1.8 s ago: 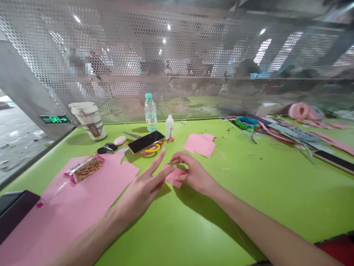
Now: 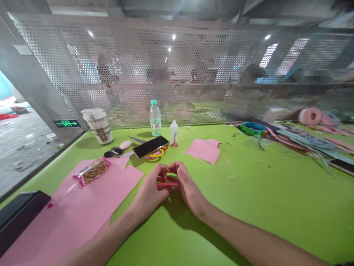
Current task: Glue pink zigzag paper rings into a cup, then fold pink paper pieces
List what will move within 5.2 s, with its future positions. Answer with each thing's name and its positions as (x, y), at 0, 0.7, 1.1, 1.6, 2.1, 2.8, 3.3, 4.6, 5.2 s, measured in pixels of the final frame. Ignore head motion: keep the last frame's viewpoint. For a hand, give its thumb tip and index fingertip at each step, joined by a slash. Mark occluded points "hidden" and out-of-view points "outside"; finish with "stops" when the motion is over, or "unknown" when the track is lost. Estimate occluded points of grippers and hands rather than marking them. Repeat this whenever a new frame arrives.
small folded pink paper piece: (166, 183) (166, 182) (166, 181) (163, 189) (165, 183) (166, 185) (169, 187) (175, 163) (167, 178)
left hand: (174, 186)/(172, 175) (160, 188)/(162, 182) (164, 184)/(162, 185) (165, 178)/(169, 185) (169, 174)/(173, 173) (172, 176)/(175, 171) (172, 178)/(176, 173) (160, 176)/(158, 177) (167, 176)/(164, 172)
right hand: (176, 169)/(168, 174) (171, 188)/(168, 172) (167, 188)/(166, 172) (167, 186)/(163, 183) (161, 203)/(163, 168) (159, 209)/(161, 168) (160, 211)/(159, 173) (175, 170)/(178, 176) (170, 179)/(172, 173)

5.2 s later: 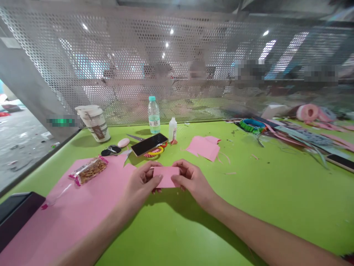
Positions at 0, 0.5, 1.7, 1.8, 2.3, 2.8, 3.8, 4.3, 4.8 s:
small folded pink paper piece: (166, 177) (166, 180) (167, 177) (166, 181) (166, 177) (168, 184) stops
left hand: (167, 174)/(164, 170) (152, 164)/(163, 172) (165, 175)/(167, 171) (165, 177)/(167, 176) (167, 176)/(168, 176) (169, 174)/(168, 177) (175, 179)/(169, 177) (175, 179)/(168, 182) (175, 179)/(166, 185)
right hand: (170, 177)/(171, 171) (172, 173)/(172, 176) (171, 174)/(172, 173) (170, 177)/(170, 174) (171, 175)/(175, 178) (175, 177)/(169, 182) (168, 177)/(167, 179) (169, 176)/(169, 178) (170, 175)/(170, 176)

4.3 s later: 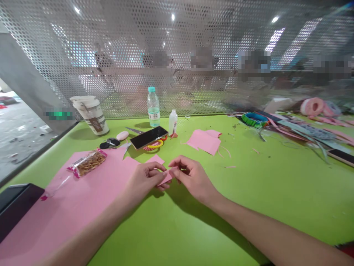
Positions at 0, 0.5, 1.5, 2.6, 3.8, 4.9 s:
left hand: (175, 172)/(167, 174) (175, 172)/(166, 178) (174, 170)/(166, 178) (170, 172)/(163, 178) (168, 177)/(168, 187) (163, 174)/(163, 182)
right hand: (169, 169)/(169, 171) (170, 168)/(170, 169) (171, 167)/(170, 167) (177, 162)/(178, 169) (174, 172)/(173, 176) (173, 168)/(175, 176)

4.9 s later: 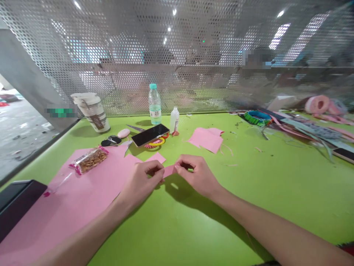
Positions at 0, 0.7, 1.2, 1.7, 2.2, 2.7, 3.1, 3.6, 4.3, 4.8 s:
left hand: (164, 172)/(164, 180) (167, 169)/(165, 170) (172, 175)/(171, 172) (172, 174)/(169, 173) (176, 179)/(173, 172) (174, 172)/(168, 166) (172, 171)/(167, 162) (166, 175)/(167, 163) (168, 168)/(169, 168) (175, 171)/(167, 167)
right hand: (174, 166)/(177, 174) (171, 170)/(173, 174) (169, 172)/(168, 160) (169, 168)/(170, 161) (170, 166)/(171, 161) (172, 162)/(172, 157) (173, 163)/(175, 155) (164, 179)/(167, 168) (172, 168)/(170, 167) (171, 167)/(169, 166)

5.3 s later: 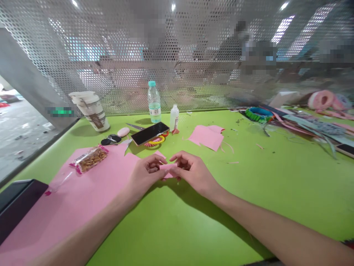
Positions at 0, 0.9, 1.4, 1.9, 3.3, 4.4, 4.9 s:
left hand: (174, 170)/(167, 166) (173, 168)/(168, 172) (171, 165)/(166, 172) (170, 168)/(168, 175) (171, 167)/(166, 176) (169, 164)/(167, 165) (169, 167)/(169, 163)
right hand: (168, 169)/(170, 164) (167, 169)/(169, 164) (169, 169)/(170, 164) (176, 168)/(177, 172) (169, 173)/(171, 169) (172, 167)/(176, 166) (174, 167)/(172, 169)

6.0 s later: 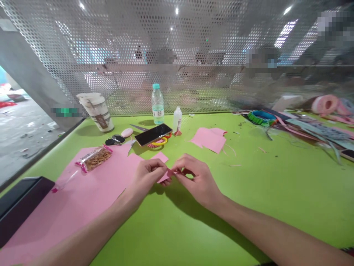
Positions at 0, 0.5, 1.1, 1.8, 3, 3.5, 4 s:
left hand: (169, 171)/(169, 175) (169, 168)/(168, 175) (173, 170)/(171, 178) (171, 172)/(170, 180) (172, 174)/(171, 184) (174, 166)/(173, 160) unknown
right hand: (172, 173)/(170, 175) (173, 176)/(167, 177) (172, 174)/(170, 173) (172, 174)/(170, 171) (174, 175)/(174, 182) (178, 169)/(179, 176) (170, 168)/(169, 160)

